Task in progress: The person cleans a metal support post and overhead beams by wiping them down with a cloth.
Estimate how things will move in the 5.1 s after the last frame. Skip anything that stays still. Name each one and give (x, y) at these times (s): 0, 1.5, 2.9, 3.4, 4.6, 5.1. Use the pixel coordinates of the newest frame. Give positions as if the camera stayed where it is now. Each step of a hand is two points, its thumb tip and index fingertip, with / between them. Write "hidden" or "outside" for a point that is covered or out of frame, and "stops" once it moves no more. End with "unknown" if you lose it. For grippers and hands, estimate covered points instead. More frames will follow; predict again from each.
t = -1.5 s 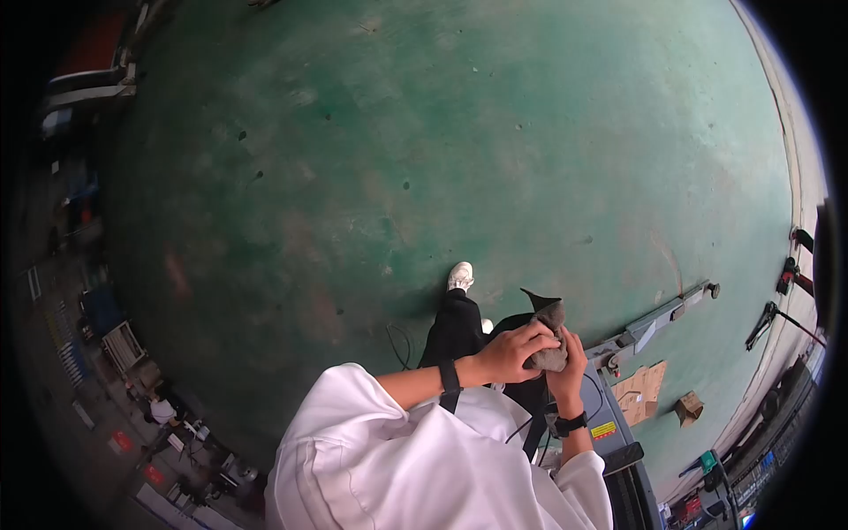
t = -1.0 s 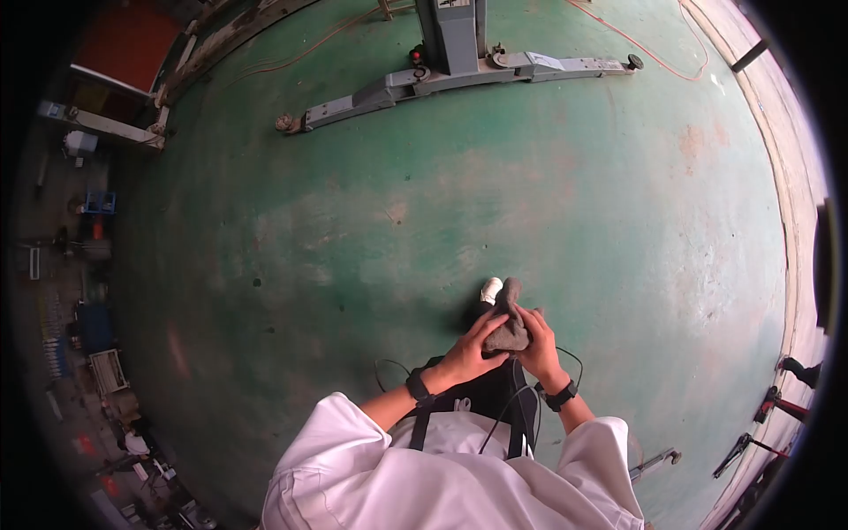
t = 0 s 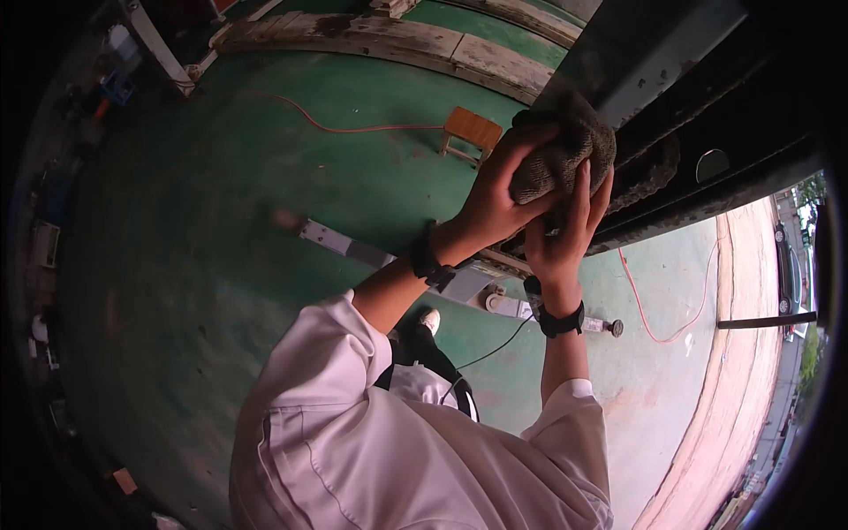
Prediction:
gray-brown cleaning cloth: (567, 152) (512, 182) (516, 196) (542, 112) (556, 135) (536, 104)
left hand: (558, 192)/(552, 131) (499, 195)/(513, 164) (491, 191)/(513, 178) (530, 118)/(550, 84) (531, 127)/(553, 106) (526, 101)/(548, 74)
right hand: (540, 205)/(578, 161) (482, 199)/(516, 190) (477, 185)/(501, 186) (513, 123)/(540, 112) (530, 128)/(558, 127) (503, 115)/(529, 113)

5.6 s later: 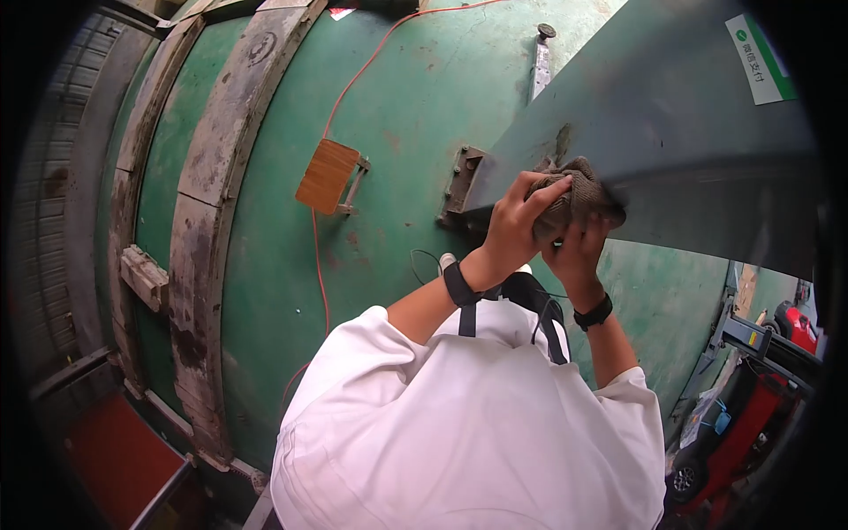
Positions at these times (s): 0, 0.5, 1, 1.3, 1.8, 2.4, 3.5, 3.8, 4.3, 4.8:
gray-brown cleaning cloth: (575, 199) (636, 190) (611, 199) (605, 213) (585, 212) (599, 76) (649, 122) (572, 141) (617, 133) (564, 111)
left hand: (565, 218)/(569, 178) (618, 226)/(630, 178) (596, 229)/(606, 173) (571, 232)/(606, 172) (554, 214)/(603, 180) (574, 72)/(614, 53) (612, 103)/(673, 61) (545, 140)/(592, 117) (583, 139)/(640, 103) (545, 109)/(583, 90)
right hand: (542, 225)/(570, 202) (587, 220)/(632, 193) (570, 218)/(608, 205) (570, 219)/(610, 214) (540, 191)/(578, 201) (556, 70)/(596, 70) (581, 106)/(638, 122) (520, 137)/(565, 139) (551, 133)/(612, 130) (518, 110)/(564, 107)

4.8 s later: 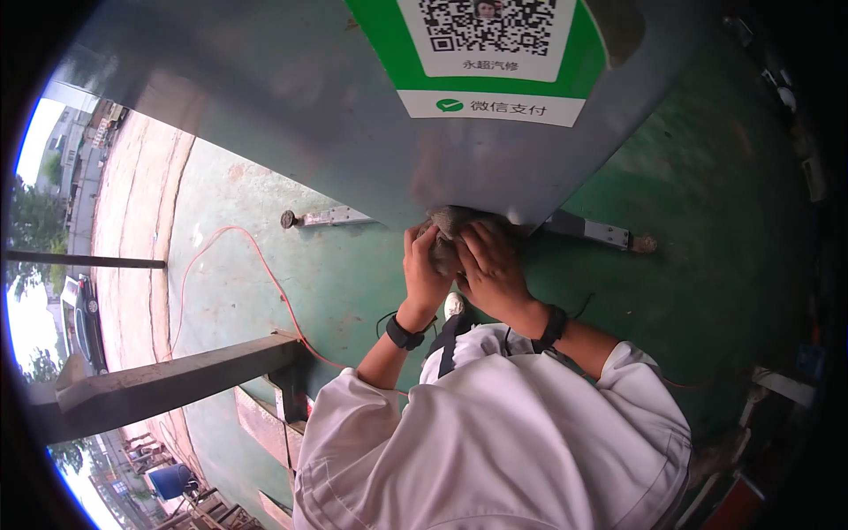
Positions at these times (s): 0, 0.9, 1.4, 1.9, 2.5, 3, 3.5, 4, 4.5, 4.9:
gray-brown cleaning cloth: (454, 233) (469, 231) (305, 167) (414, 236) (520, 229) (497, 224) (550, 217) (492, 236) (254, 310) (154, 389)
left hand: (454, 249)/(433, 223) (452, 255)/(457, 227) (314, 191)/(267, 179) (413, 246)/(401, 222) (504, 259)/(512, 231) (494, 255)/(487, 223) (550, 248)/(562, 234) (509, 256)/(508, 248) (262, 325)/(241, 312) (159, 390)/(146, 397)
right hand: (464, 272)/(455, 236) (457, 262)/(467, 231) (321, 208)/(303, 180) (433, 258)/(423, 234) (496, 240)/(511, 216) (494, 274)/(503, 232) (545, 251)/(564, 225) (505, 265)/(513, 246) (276, 326)/(265, 302) (170, 390)/(150, 379)

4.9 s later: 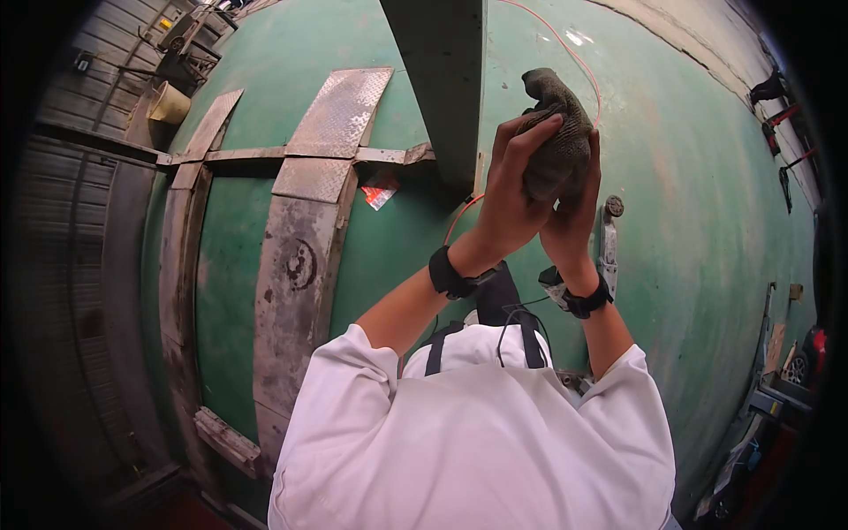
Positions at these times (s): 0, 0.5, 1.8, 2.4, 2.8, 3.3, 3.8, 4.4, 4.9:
gray-brown cleaning cloth: (558, 139) outside outside (416, 39) (460, 36) (416, 32) outside (490, 12) (494, 0)
left hand: (560, 171)/(555, 117) (429, 12)/outside outside (412, 53)/(399, 19) (458, 53)/(460, 25) (412, 48)/(397, 15) (481, 3)/outside (504, 22)/outside (526, 15)/outside
right hand: (537, 181)/(587, 134) (431, 14)/outside (402, 8)/outside (416, 60)/(424, 30) (448, 51)/(469, 25) (412, 57)/(421, 26) (465, 2)/outside (485, 36)/(491, 4) (492, 16)/outside

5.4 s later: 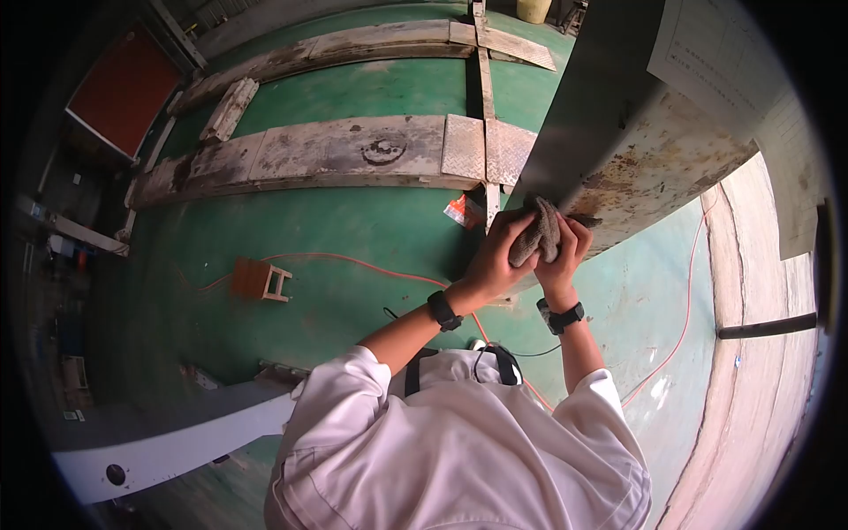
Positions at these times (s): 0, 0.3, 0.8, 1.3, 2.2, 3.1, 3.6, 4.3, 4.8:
gray-brown cleaning cloth: (539, 232) (633, 218) (570, 245) (637, 239) (573, 243) (592, 236) (665, 236) (651, 230) (647, 201)
left hand: (537, 254)/(533, 211) (632, 251)/(642, 208) (569, 262)/(567, 228) (635, 266)/(650, 231) (575, 268)/(578, 232) (598, 261)/(594, 220) (673, 254)/(675, 230) (656, 244)/(674, 220) (659, 226)/(673, 194)
right hand: (538, 236)/(556, 214) (626, 216)/(655, 198) (558, 253)/(579, 226) (623, 238)/(644, 231) (562, 244)/(583, 233) (584, 248)/(603, 223) (654, 252)/(664, 218) (634, 237)/(635, 211) (621, 218)/(625, 198)

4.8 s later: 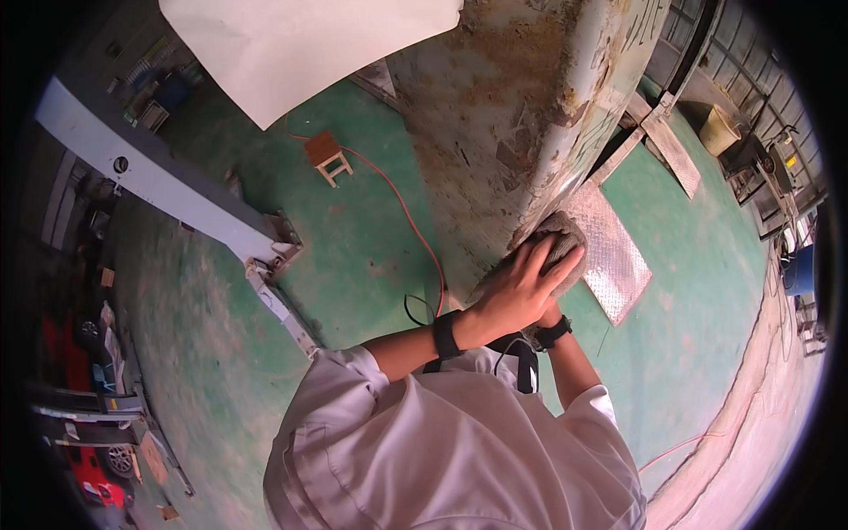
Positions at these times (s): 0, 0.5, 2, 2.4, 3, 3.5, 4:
gray-brown cleaning cloth: (556, 249) (572, 222) (580, 247) (560, 246) (555, 241) (579, 210) (587, 190)
left hand: (551, 286)/(579, 249) (576, 251)/(581, 227) (597, 231)/(602, 227) (566, 231)/(578, 214) (562, 228)/(569, 211) (592, 211)/(606, 192) (611, 193)/(624, 165)
right hand: (523, 250)/(540, 233) (558, 229)/(581, 187) (602, 257)/(607, 252) (586, 260)/(591, 254) (580, 257)/(587, 254) (598, 234)/(604, 230) (616, 211)/(607, 210)

